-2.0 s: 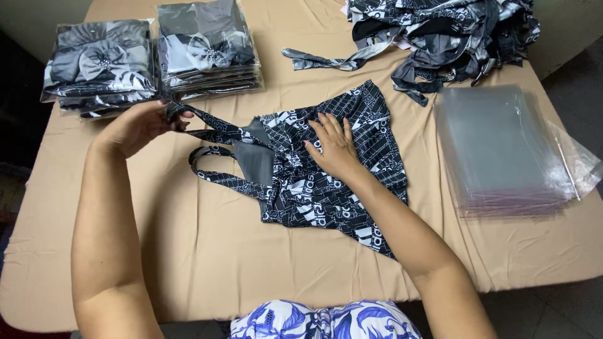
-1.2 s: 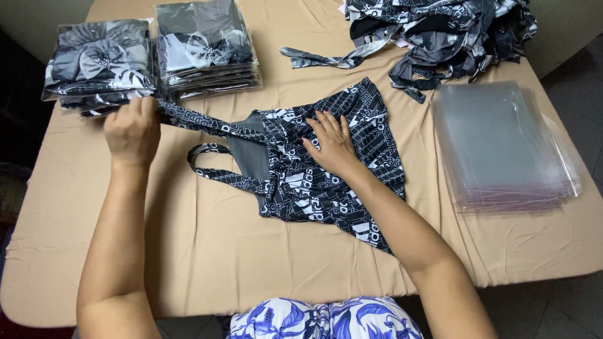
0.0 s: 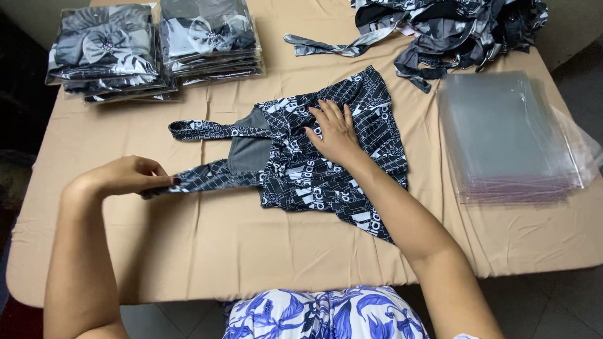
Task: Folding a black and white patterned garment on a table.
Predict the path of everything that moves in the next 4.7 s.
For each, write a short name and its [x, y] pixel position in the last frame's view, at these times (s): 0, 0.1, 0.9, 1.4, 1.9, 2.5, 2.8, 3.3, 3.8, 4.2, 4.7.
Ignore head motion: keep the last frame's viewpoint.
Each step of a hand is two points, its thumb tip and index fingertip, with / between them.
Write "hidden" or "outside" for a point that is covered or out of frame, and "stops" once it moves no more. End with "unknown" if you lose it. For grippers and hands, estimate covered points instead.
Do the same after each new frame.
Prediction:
left hand: [174, 180]/[170, 189] [183, 179]/[188, 179] [276, 124]/[272, 115] [260, 111]/[256, 105] [274, 113]/[278, 100] [275, 114]/[268, 101] [275, 117]/[275, 99] [258, 102]/[260, 93] [295, 120]/[287, 101] [296, 120]/[284, 99] [300, 137]/[297, 115]
right hand: [306, 131]/[310, 108] [305, 131]/[310, 108] [267, 158]/[284, 154] [261, 151]/[271, 151] [326, 105]/[334, 100] [366, 86]/[367, 79] [371, 89]/[373, 94] [372, 65]/[377, 53] [304, 104]/[311, 78] [327, 92]/[343, 73] [342, 113]/[348, 92]

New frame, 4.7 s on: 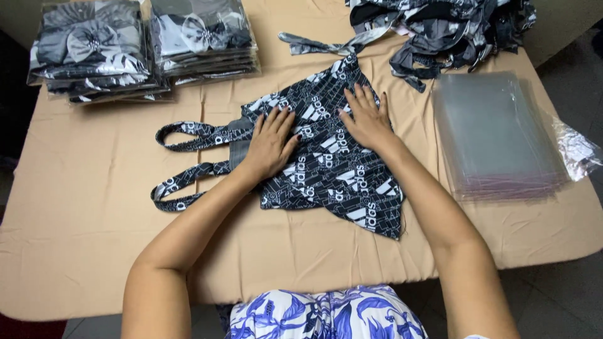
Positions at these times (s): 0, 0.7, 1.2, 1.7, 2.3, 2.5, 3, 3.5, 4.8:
black and white patterned garment with straps: [323, 151] [323, 145] [324, 143] [323, 149] [324, 147] [322, 146] [323, 147] [322, 144] [320, 137]
left hand: [298, 138]/[294, 115] [265, 201]/[263, 198] [268, 205]/[268, 195] [226, 157]/[227, 136] [184, 136]/[180, 131] [187, 130]/[181, 128] [203, 128]/[202, 123] [181, 129]/[181, 124] [149, 122]/[143, 127]
right hand: [339, 113]/[345, 92] [385, 220]/[382, 210] [404, 187]/[395, 187] [330, 163]/[329, 138] [301, 144]/[304, 121] [286, 155]/[281, 131] [271, 140]/[267, 121] [269, 131]/[270, 114] [274, 145]/[275, 116]

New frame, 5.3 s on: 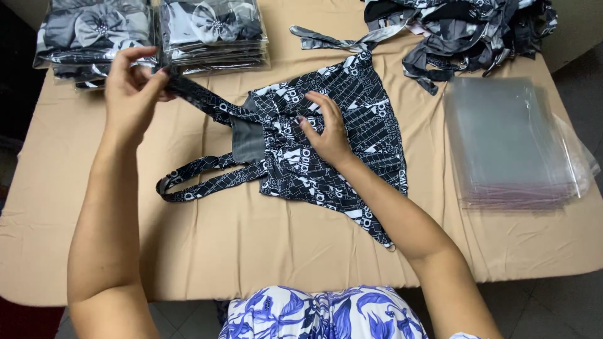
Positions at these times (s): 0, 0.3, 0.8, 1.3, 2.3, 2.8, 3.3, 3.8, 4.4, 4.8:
left hand: [165, 72]/[155, 53] [268, 68]/[267, 47] [316, 121]/[312, 90] [262, 133]/[258, 107] [267, 141]/[273, 111] [273, 138]/[272, 115] [274, 140]/[272, 117] [275, 139]/[272, 116] [261, 134]/[259, 109] [180, 173]/[169, 163]
right hand: [301, 119]/[307, 97] [317, 111]/[320, 93] [318, 115]/[316, 104] [307, 124]/[309, 109] [332, 123]/[327, 105] [342, 115]/[341, 90] [333, 109]/[332, 86] [285, 144]/[291, 115] [307, 137]/[314, 111] [310, 135]/[316, 103]

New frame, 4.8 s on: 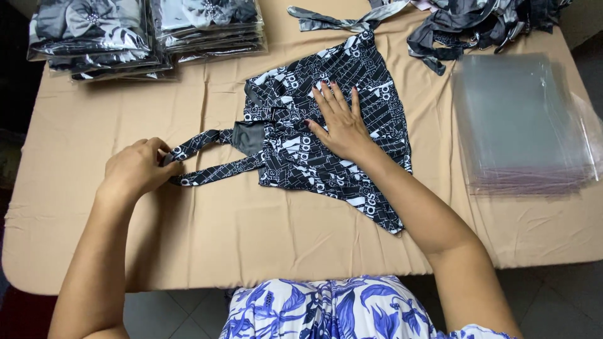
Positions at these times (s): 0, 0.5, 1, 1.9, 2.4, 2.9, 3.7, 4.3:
left hand: [178, 163]/[167, 154] [195, 128]/[188, 112] [310, 100]/[309, 75] [285, 172]/[244, 113] [284, 172]/[261, 124] [283, 172]/[262, 125] [289, 118]/[290, 94] [303, 127]/[296, 100]
right hand: [308, 121]/[314, 87] [313, 114]/[320, 89] [315, 120]/[307, 104] [325, 138]/[312, 117] [337, 120]/[328, 103] [342, 122]/[336, 105] [318, 90]/[312, 69] [303, 117]/[309, 93]

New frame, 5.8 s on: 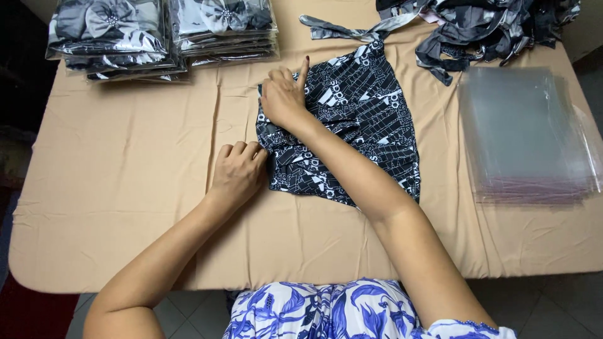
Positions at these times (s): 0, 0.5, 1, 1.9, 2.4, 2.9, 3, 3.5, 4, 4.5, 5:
black and white patterned garment with straps: [337, 134] [341, 135] [341, 130] [345, 115] [339, 112] stops
left hand: [260, 161]/[260, 159] [282, 182]/[281, 155] [291, 188]/[295, 168] [284, 146]/[288, 135] [286, 135]/[282, 120] [315, 151]/[322, 129] [313, 151]/[319, 130] [313, 152]/[320, 131] [310, 127]/[306, 103] [301, 123]/[304, 107] [299, 122]/[303, 111]
right hand: [260, 98]/[265, 94] [291, 118]/[293, 108] [317, 199]/[328, 172] [408, 110]/[404, 107] [386, 106]/[397, 97] [383, 112]/[399, 93] [366, 109]/[380, 85] [345, 125]/[349, 103] [355, 120]/[361, 98] [322, 84]/[315, 66] [321, 84]/[318, 73]

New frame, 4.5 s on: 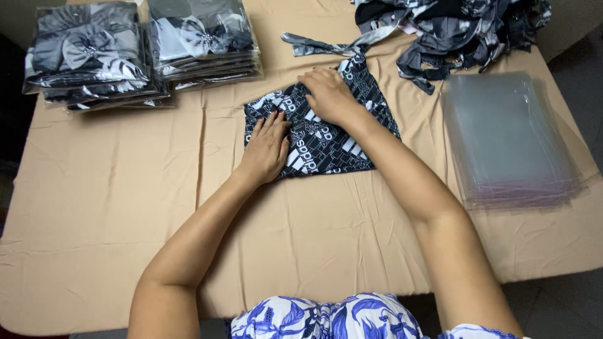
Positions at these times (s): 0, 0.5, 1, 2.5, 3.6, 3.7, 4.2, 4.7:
black and white patterned garment with straps: [323, 127] [324, 128] [324, 140] stops
left hand: [289, 139]/[291, 124] [286, 139]/[290, 127] [284, 138]/[282, 121] [294, 139]/[280, 136] [310, 146]/[294, 121] [307, 147]/[292, 121] [307, 147]/[291, 122] [325, 138]/[312, 110]
right hand: [307, 99]/[299, 82] [307, 99]/[302, 89] [322, 135]/[325, 140] [308, 132]/[315, 107] [340, 131]/[352, 110] stops

